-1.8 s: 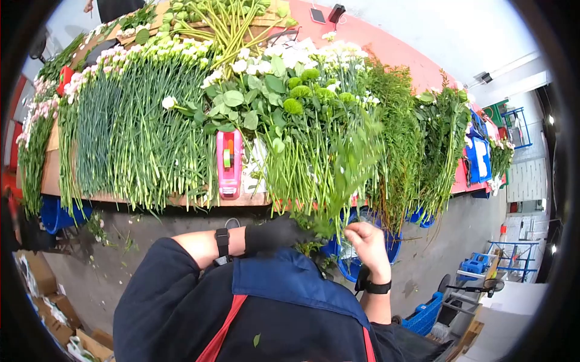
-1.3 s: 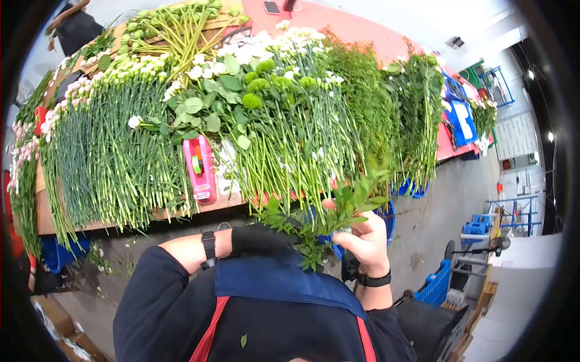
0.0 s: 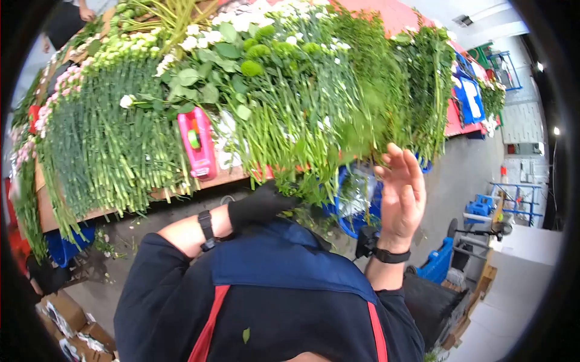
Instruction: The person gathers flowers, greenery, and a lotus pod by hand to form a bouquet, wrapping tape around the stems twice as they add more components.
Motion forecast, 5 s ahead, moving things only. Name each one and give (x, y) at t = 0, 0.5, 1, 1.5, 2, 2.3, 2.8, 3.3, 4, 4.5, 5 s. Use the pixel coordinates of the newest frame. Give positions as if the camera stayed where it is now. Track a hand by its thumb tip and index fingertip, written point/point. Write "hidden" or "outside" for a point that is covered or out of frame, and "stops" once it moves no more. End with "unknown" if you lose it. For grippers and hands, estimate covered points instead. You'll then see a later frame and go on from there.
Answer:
mixed bouquet of greenery and flowers: (315, 186) (267, 155) (277, 157) (251, 144) (243, 152) (232, 153) (242, 143) (258, 133) (276, 131) (310, 147) (277, 148)
long feathery greenery branch: hidden hidden hidden hidden hidden hidden hidden (366, 113) (390, 179) (415, 182) (352, 128)
left hand: (291, 207)/(306, 199) (280, 190)/(286, 177) (285, 192)/(291, 176) (264, 165)/(272, 156) (272, 183)/(274, 159) (250, 156)/(263, 149) (261, 136)/(278, 138) (275, 134)/(288, 140) (294, 134)/(307, 143) (335, 171)/(340, 170) (303, 181)/(313, 160)
right hand: (404, 189)/(401, 153) (321, 192)/(323, 172) (321, 175)/(322, 168) (282, 203)/(287, 185) (277, 199)/(282, 196) (280, 200)/(275, 192) (362, 154)/(363, 152) (369, 155)/(372, 154) (406, 269)/(407, 268) (376, 275)/(377, 273) (347, 242)/(347, 239)

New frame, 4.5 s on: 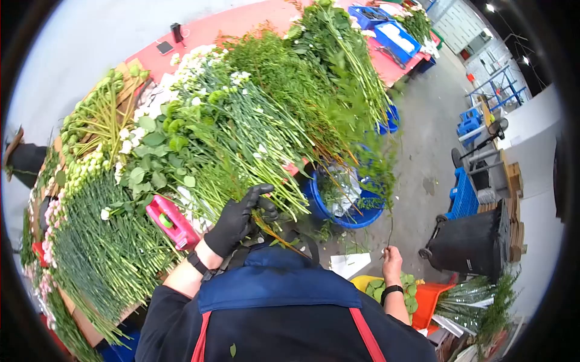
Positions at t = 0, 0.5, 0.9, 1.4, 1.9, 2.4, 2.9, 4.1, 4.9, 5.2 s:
mixed bouquet of greenery and flowers: (231, 186) (209, 200) (204, 203) (209, 198) (213, 204) (192, 217) (208, 197) (230, 139) (243, 154) (271, 164)
long feathery greenery branch: (373, 149) (282, 142) (247, 152) (252, 135) (238, 119) (242, 136) (249, 131) hidden hidden hidden
thin sparse leafy branch: hidden hidden hidden hidden hidden hidden hidden hidden (378, 159) (415, 149)
left hand: (259, 193)/(270, 188) (239, 215)/(242, 194) (236, 216)/(234, 194) (236, 218)/(238, 202) (233, 226)/(235, 207) (208, 229)/(212, 219) (224, 223)/(227, 211) (240, 143)/(249, 143) (259, 161)/(269, 161) (285, 173)/(294, 172)
right hand: (387, 251)/(387, 249) (334, 240)/(334, 237) (322, 243)/(321, 240) (304, 237)/(305, 236) (252, 235)/(249, 232) (256, 222)/(254, 223) (256, 227)/(254, 224) (347, 131)/(353, 121) (408, 205)/(408, 203) (402, 234)/(400, 234)

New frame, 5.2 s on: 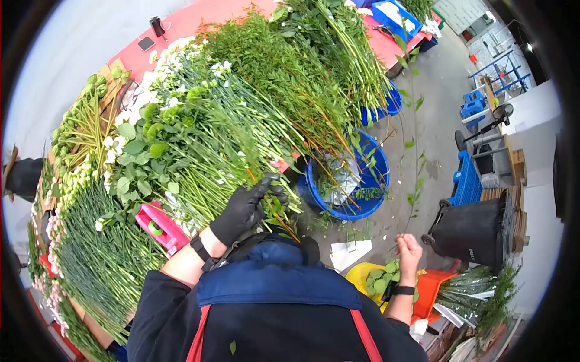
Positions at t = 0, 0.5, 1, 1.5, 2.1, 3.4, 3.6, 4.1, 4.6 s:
mixed bouquet of greenery and flowers: (249, 172) (236, 184) (220, 190) (203, 199) (210, 196) (147, 225) (150, 223) (143, 230) (152, 217)
thin sparse leafy branch: (417, 145) (293, 177) (245, 148) (237, 145) (195, 167) hidden hidden hidden hidden
left hand: (265, 182)/(277, 178) (247, 218)/(260, 201) (240, 232)/(247, 214) (227, 238)/(233, 219) (218, 229)/(228, 215) (161, 220)/(175, 205) (159, 221)/(168, 207) (160, 223)/(166, 211) (169, 213)/(179, 202)
right hand: (399, 239)/(397, 239) (323, 250)/(321, 247) (308, 243)/(306, 240) (299, 244)/(297, 241) (285, 237)/(277, 227) (233, 237)/(229, 216) (239, 248)/(241, 239) (233, 186)/(235, 182) (245, 123)/(247, 122)

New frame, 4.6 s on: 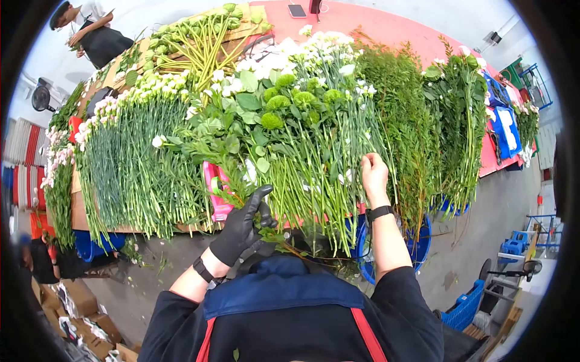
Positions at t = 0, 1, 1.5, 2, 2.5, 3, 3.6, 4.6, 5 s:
mixed bouquet of greenery and flowers: (236, 186) (256, 182) (278, 195) (238, 180) (218, 200) (208, 205) (199, 208) (173, 233) (157, 240)
white spray carnation stem: (360, 118) (404, 159) (307, 174) (239, 171) (207, 188) (197, 193) (188, 196) (159, 228) (148, 236)
green pompom flower stem: hidden hidden hidden hidden hidden hidden (305, 159) (163, 216) (147, 222)
white rose with leafy stem: hidden hidden hidden hidden hidden hidden hidden (238, 150) (212, 168)
left hand: (258, 196)/(271, 190) (279, 196)/(292, 192) (299, 225)/(312, 203) (245, 172)/(259, 161) (226, 193)/(240, 182) (214, 207)/(234, 194) (226, 210)/(239, 196) (193, 232)/(207, 233) (172, 243)/(185, 235)
right hand: (365, 157)/(366, 157) (423, 210)/(426, 207) (337, 249)/(337, 244) (297, 239)/(296, 235) (281, 253)/(283, 252) (280, 264)/(283, 263) (312, 169)/(317, 167) (236, 179)/(244, 171) (240, 216)/(241, 221)

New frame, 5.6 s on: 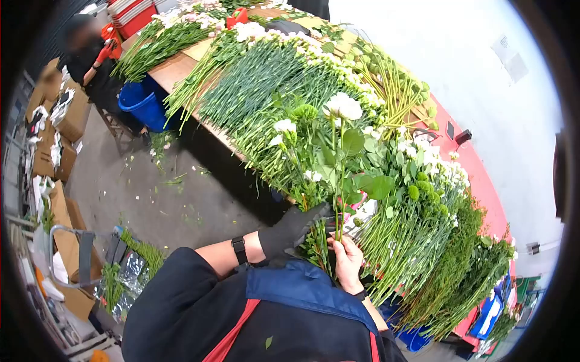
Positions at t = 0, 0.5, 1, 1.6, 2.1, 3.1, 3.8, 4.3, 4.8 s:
mixed bouquet of greenery and flowers: (308, 186) (306, 193) (264, 181) (192, 108) (211, 101) (270, 117) (265, 102) (264, 99) (262, 97)
white spray carnation stem: (299, 174) (301, 174) (252, 165) (186, 100) (205, 88) (255, 103) (255, 91) stops
green pompom flower stem: (313, 165) hidden hidden (196, 99) (215, 98) hidden hidden hidden hidden
white rose with leafy stem: (341, 176) (332, 186) (294, 186) (273, 115) (260, 121) (287, 104) (273, 90) (264, 88) (265, 87)
green lotus pod on long stem: hidden hidden hidden hidden hidden hidden (391, 88) (410, 117) (396, 92)
left hand: (323, 206)/(332, 206) (323, 213)/(332, 212) (276, 186)/(287, 184) (206, 113)/(217, 110) (220, 106)/(238, 107) (271, 130)/(278, 138) (282, 134)/(294, 123) (280, 115)/(287, 127) (284, 116)/(286, 120)
right hand: (334, 243)/(332, 234) (331, 250)/(328, 247) (305, 242)/(302, 244) (268, 153)/(265, 152) (250, 168)/(252, 163) (283, 169)/(283, 167) (300, 155)/(302, 154) (407, 124)/(406, 126) (396, 112)/(393, 113)

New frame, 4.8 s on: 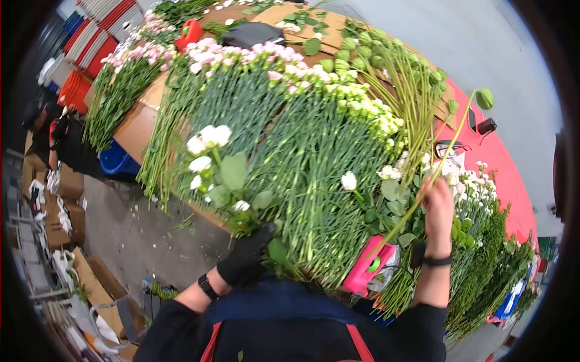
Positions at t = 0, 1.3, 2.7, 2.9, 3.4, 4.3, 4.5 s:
mixed bouquet of greenery and flowers: (236, 206) (124, 202) (105, 156) (101, 156) (91, 159) (96, 157) (95, 156)
white spray carnation stem: (222, 195) (116, 197) (97, 151) (94, 150) (87, 157) (94, 155) (93, 154)
white rose with leafy stem: (236, 186) (122, 187) (100, 142) (98, 141) (92, 148) (97, 145) (96, 145)
green lotus pod on long stem: (437, 172) (97, 203) (73, 151) (72, 148) (69, 149) (75, 148) (74, 147)
pink and pale green carnation stem: hidden (288, 136) (114, 146) (101, 147) (89, 153) (94, 150) (94, 149)
pale pink flower stem: hidden hidden (164, 121) (164, 121) (164, 121) (165, 108) (169, 103)
left hand: (273, 234)/(277, 227) (140, 210)/(151, 223) (100, 165)/(107, 167) (99, 168)/(107, 165) (95, 168)/(103, 167) (100, 163)/(106, 165) (99, 163)/(106, 165)
right hand: (429, 184)/(425, 182) (276, 148)/(282, 157) (115, 192)/(122, 194) (107, 186)/(116, 189) (155, 122)/(159, 124) (160, 123)/(161, 127) (162, 126)/(163, 131)

